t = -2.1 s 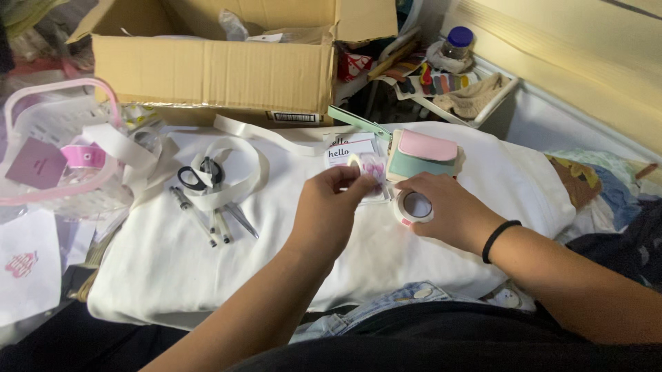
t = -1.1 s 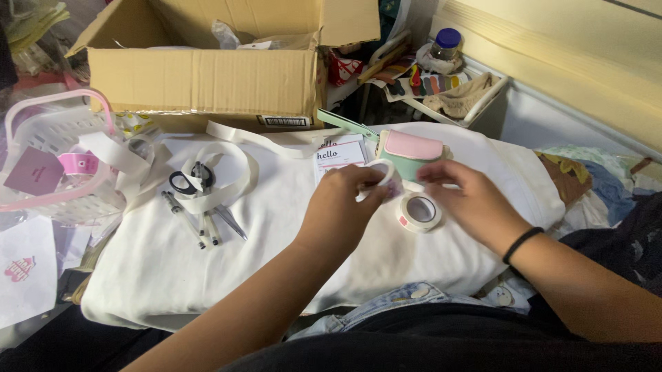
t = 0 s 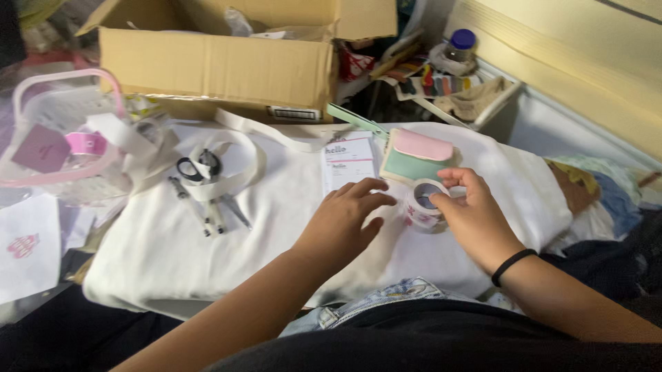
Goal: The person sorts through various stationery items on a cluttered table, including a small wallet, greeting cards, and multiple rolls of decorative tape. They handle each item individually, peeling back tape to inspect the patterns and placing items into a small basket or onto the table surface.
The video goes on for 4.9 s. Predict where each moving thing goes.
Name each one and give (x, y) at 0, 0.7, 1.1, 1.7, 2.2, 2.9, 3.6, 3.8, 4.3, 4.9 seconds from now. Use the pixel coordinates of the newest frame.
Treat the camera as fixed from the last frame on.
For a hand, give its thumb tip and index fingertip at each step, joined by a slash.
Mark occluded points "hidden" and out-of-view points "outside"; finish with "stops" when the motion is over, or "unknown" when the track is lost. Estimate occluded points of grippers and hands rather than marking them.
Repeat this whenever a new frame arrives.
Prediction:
white sticker roll with pink pattern: (427, 202) (402, 187) stops
pink sticker roll: (86, 144) (86, 144) (86, 144) (114, 144) (84, 127) (203, 168) (316, 155) (318, 164) (318, 156) (283, 153)
white sticker backing paper strip: (122, 137) (122, 137) (122, 137) (142, 133) (122, 135) (119, 167) (131, 151) (128, 159) (128, 158) hidden
left hand: (379, 223)/(393, 204) (210, 187)/(217, 176) (99, 149)/(102, 136) (124, 159)/(105, 140) (97, 134)/(70, 109) (219, 177)/(212, 154) (306, 141)/(316, 140) (302, 140)/(314, 141) (289, 147)/(310, 161) (241, 150)/(273, 159)
right hand: (433, 198)/(440, 176) (301, 195)/(297, 187) (215, 203)/(216, 201) (184, 214)/(186, 212) (175, 214)/(173, 211) (205, 193)/(200, 154) (314, 171)/(321, 152) (325, 162)/(327, 164) (334, 138)/(324, 151) (307, 147)/(294, 147)

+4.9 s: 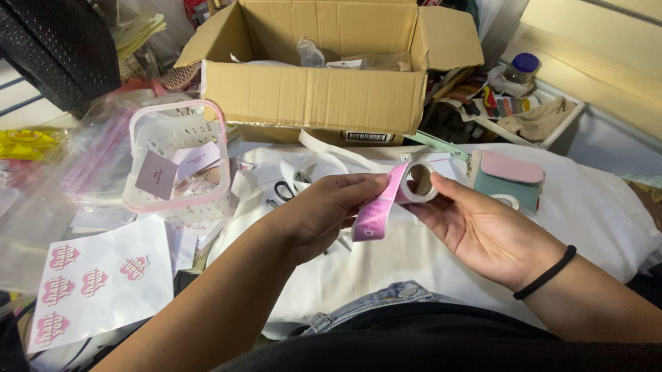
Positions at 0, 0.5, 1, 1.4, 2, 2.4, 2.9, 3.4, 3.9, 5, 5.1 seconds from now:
pink sticker roll: (416, 182) (352, 233) (324, 252) (362, 240) (415, 206) (486, 179) (465, 181) (453, 181) (473, 178) (325, 284) (325, 284)
white sticker backing paper strip: hidden hidden hidden hidden (346, 267) (395, 207) (365, 200) (342, 200) (316, 201) (375, 256) (378, 256)
left hand: (380, 179)/(398, 187) (337, 221)/(349, 235) (304, 242)/(301, 259) (328, 249)/(340, 241) (380, 197)/(383, 227) (411, 221)/(402, 224) (382, 221)/(371, 181) (429, 163)/(424, 162) (438, 176)/(451, 183) (361, 212)/(362, 207) (359, 214)/(359, 204)
right hand: (440, 175)/(416, 174) (384, 225)/(371, 193) (345, 243)/(337, 228) (388, 230)/(382, 225) (444, 205)/(437, 208) (497, 179)/(486, 187) (468, 191)/(456, 184) (456, 194)/(452, 176) (464, 197)/(450, 186) (417, 242)/(412, 237) (420, 237)/(414, 235)

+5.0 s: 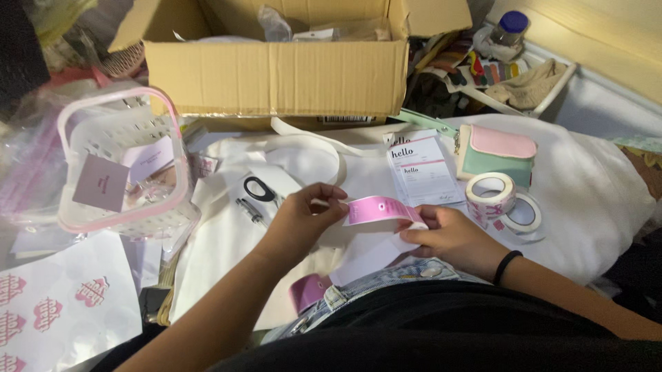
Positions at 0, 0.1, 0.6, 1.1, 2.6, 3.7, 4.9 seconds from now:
pink sticker roll: (309, 292) (309, 292) (309, 288) (323, 280) (383, 199) (332, 224) (308, 231)
white sticker backing paper strip: (362, 253) (366, 253) (351, 200) (353, 202) hidden hidden hidden
left hand: (345, 209)/(345, 202) (342, 212)/(342, 200) (300, 288)/(297, 277) (335, 277)/(329, 285) (352, 189)/(380, 190) (306, 202)/(319, 211) (262, 226)/(302, 224)
right hand: (406, 234)/(401, 227) (409, 229)/(403, 224) (404, 241)/(390, 227) (395, 236)/(390, 223) (409, 203)/(382, 186) (334, 232)/(329, 184) (306, 257)/(303, 213)

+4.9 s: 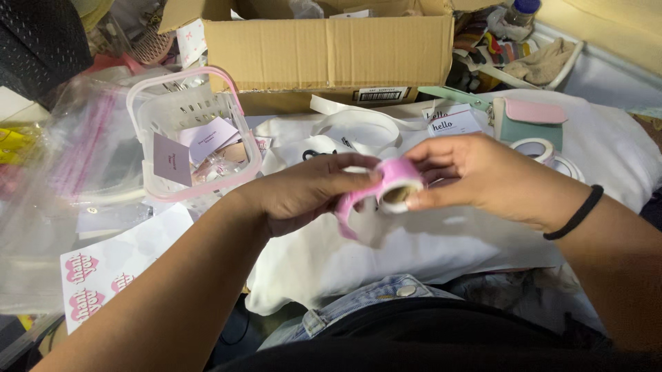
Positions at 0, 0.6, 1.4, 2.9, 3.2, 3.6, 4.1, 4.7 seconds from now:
pink sticker roll: (398, 185) (408, 190) (425, 171) (431, 189) (422, 195) (436, 159) (456, 156) (452, 189)
white sticker backing paper strip: hidden hidden hidden hidden (345, 217) (360, 207) (385, 205) (373, 200)
left hand: (373, 174)/(391, 179) (393, 176)/(404, 194) (394, 175)/(407, 173) (413, 187)/(418, 194) (404, 180)/(408, 184) (406, 147)/(414, 141) (424, 139)/(445, 152) (426, 172)/(427, 173)
right hand: (410, 205)/(390, 169) (425, 202)/(401, 153) (431, 180)/(414, 146) (436, 214)/(413, 159) (426, 214)/(416, 173) (464, 166)/(435, 149) (475, 148)/(434, 151) (455, 167)/(433, 163)

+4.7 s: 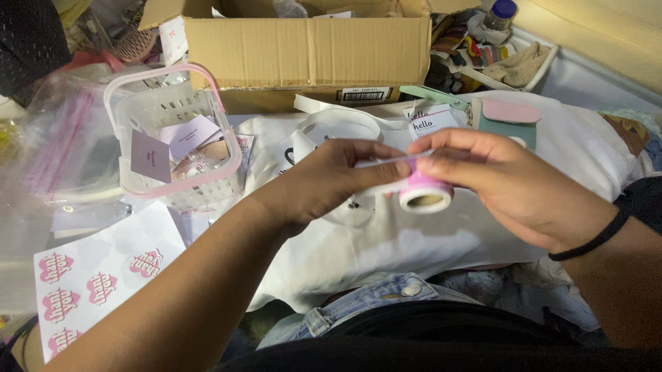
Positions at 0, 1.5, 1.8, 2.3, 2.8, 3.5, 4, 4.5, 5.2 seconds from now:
white sticker roll with pink pattern: (509, 154) (509, 154) (509, 154) (509, 154) (509, 154) (509, 154) (509, 154) (518, 160) (494, 190)
pink sticker roll: (425, 190) (409, 192) (406, 198) (398, 197) (403, 181) (477, 176) (544, 166) (566, 160) (559, 160)
white sticker backing paper strip: (357, 202) (366, 161) (370, 170) (363, 160) (339, 170) stops
left hand: (400, 173)/(403, 175) (390, 159)/(383, 150) (382, 180)/(377, 166) (368, 162)/(361, 157) (334, 139)/(323, 102) (488, 141)/(488, 166) (529, 168)/(512, 150) (520, 173)/(524, 159) (574, 181)/(545, 170)
right hand: (428, 168)/(408, 165) (412, 155)/(394, 158) (402, 161)/(388, 162) (402, 164)/(388, 164) (407, 169)/(400, 163) (494, 164)/(481, 153) (572, 159)/(559, 150) (602, 164)/(599, 156) (590, 187)/(585, 180)

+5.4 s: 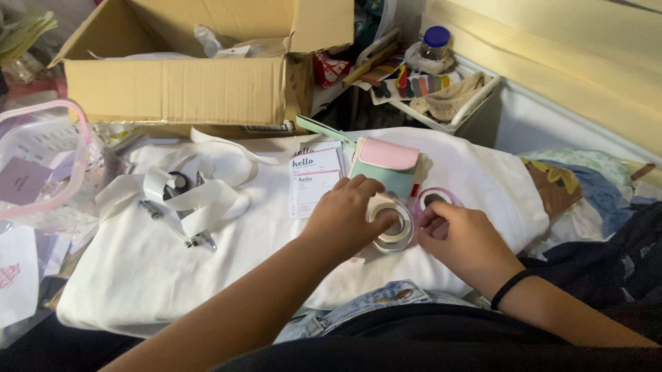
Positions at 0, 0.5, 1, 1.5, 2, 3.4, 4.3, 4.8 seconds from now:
white sticker roll with pink pattern: (359, 248) (359, 248) (359, 248) (359, 248) (350, 230) (381, 232) (381, 232) hidden
white sticker roll with multicolored labels: (391, 223) (391, 216) (315, 189) (289, 213) (289, 197) (386, 213) (382, 220) (373, 217)
pink sticker roll: (435, 203) (435, 203) (435, 203) (435, 203) (435, 203) (435, 199) (387, 200) (382, 202)
left hand: (392, 219)/(380, 197) (384, 207)/(377, 204) (288, 180)/(288, 169) (255, 199)/(261, 183) (269, 185)/(268, 181) (378, 204)/(367, 195) (376, 245)/(370, 195) (376, 236)/(371, 191)
right hand: (418, 236)/(424, 230) (418, 208)/(412, 204) (331, 166)/(323, 161) (299, 187)/(292, 182) (315, 256)/(344, 207) (418, 225)/(452, 181) (379, 220)/(384, 173) (370, 221)/(371, 168)

